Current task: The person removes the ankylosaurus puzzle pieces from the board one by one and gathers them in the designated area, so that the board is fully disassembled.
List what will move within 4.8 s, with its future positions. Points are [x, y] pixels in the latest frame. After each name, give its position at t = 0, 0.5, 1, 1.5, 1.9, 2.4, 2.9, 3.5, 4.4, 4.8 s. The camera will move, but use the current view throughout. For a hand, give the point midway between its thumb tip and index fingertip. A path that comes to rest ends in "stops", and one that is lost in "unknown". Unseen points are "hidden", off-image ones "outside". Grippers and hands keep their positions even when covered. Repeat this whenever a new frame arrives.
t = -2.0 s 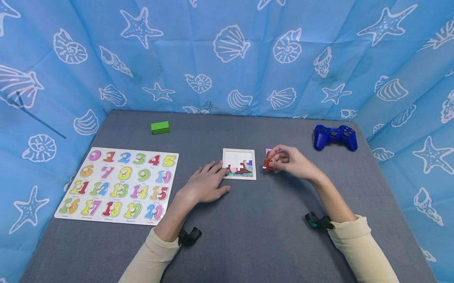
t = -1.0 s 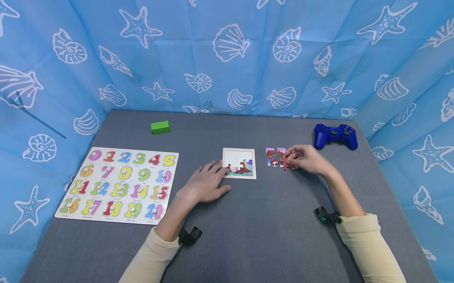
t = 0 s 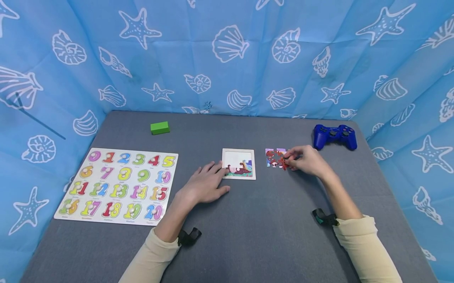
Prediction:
blue and purple dinosaur-tail jigsaw piece: [247, 164] [247, 164] [247, 164] [246, 164] [246, 164] [246, 162] [247, 162] [248, 162] [277, 159] [292, 159]
right hand: [290, 161] [280, 160] [261, 160] [248, 163] [248, 165] [248, 165] [248, 166] [250, 167] [281, 161] [295, 161]

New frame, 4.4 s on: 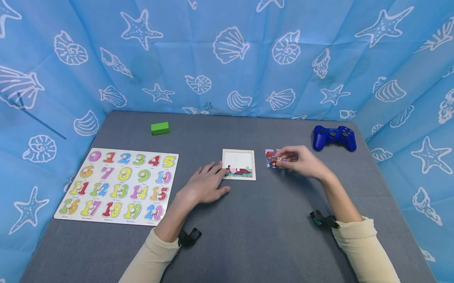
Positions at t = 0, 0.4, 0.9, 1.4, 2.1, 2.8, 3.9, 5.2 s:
blue and purple dinosaur-tail jigsaw piece: [277, 160] [292, 160] [293, 162] [294, 163] hidden hidden [297, 165] [297, 165]
teal and red corner jigsaw piece: [229, 172] [229, 172] [229, 172] [229, 172] [229, 172] [229, 172] [229, 171] [245, 171]
right hand: [281, 162] [295, 162] [298, 163] [296, 164] [287, 164] [260, 163] [235, 169] [251, 166]

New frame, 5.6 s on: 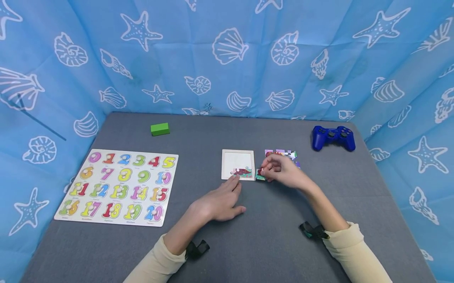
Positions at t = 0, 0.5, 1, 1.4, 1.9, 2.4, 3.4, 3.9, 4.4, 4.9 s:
teal and red corner jigsaw piece: [261, 175] [273, 175] stops
red dinosaur-legs jigsaw piece with green edge: [238, 173] [238, 173] [238, 173] [238, 173] [238, 173] [238, 173] [239, 173] [238, 172] [242, 170] [261, 171]
right hand: [266, 171] [277, 174] [277, 175] [276, 173] [260, 172] [246, 167] [239, 173] [240, 173] [244, 166] [264, 167]

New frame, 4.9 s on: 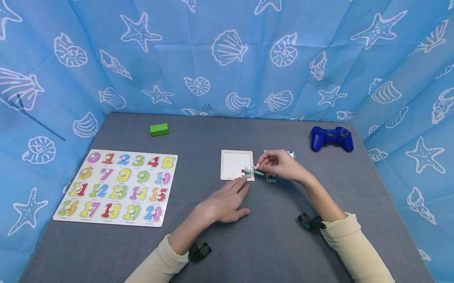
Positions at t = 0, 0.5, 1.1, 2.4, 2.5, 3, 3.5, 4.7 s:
red dinosaur-legs jigsaw piece with green edge: [260, 171] [279, 177] [284, 178] hidden hidden hidden hidden hidden
right hand: [263, 167] [283, 174] [287, 176] [267, 174] [263, 173] [250, 173] stops

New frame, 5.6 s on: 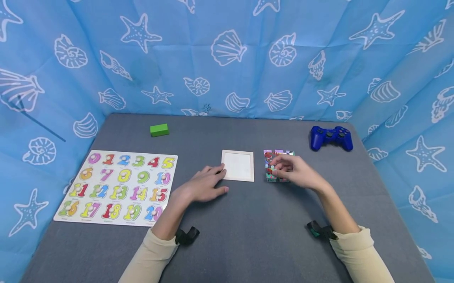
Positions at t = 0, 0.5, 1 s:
green, white and red corner jigsaw piece: [273, 167] [295, 175] [296, 177]
right hand: [276, 170] [300, 173] [299, 174]

